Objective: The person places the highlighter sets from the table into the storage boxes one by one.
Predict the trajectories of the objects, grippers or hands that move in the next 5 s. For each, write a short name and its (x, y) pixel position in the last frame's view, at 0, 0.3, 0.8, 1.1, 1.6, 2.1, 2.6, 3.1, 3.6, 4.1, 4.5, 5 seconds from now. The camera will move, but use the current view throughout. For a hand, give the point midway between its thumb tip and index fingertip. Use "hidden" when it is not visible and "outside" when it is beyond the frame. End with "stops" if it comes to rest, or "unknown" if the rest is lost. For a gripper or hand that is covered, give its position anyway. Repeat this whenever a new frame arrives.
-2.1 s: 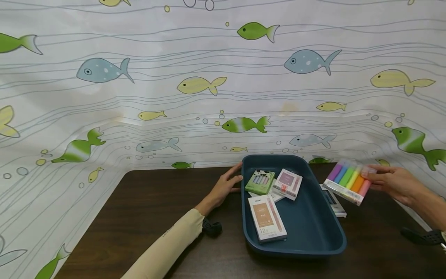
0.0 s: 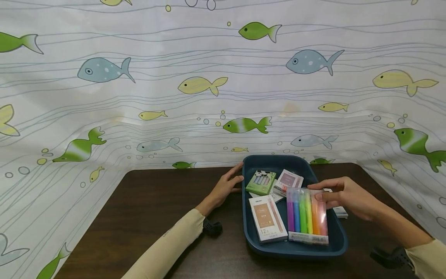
clear pack of rainbow highlighters: (307, 216) (306, 219) (304, 224) stops
white marker box with a window showing dark pens: (338, 208) (338, 208) (338, 208) (338, 208) (338, 208) (338, 208) (337, 201) (336, 203) (337, 204) (340, 204) (340, 202) (342, 195)
right hand: (312, 192) (314, 193) (336, 173) (338, 174) (334, 182) (326, 187) (325, 196) (326, 196) (330, 197) (334, 197) (335, 196) (342, 187)

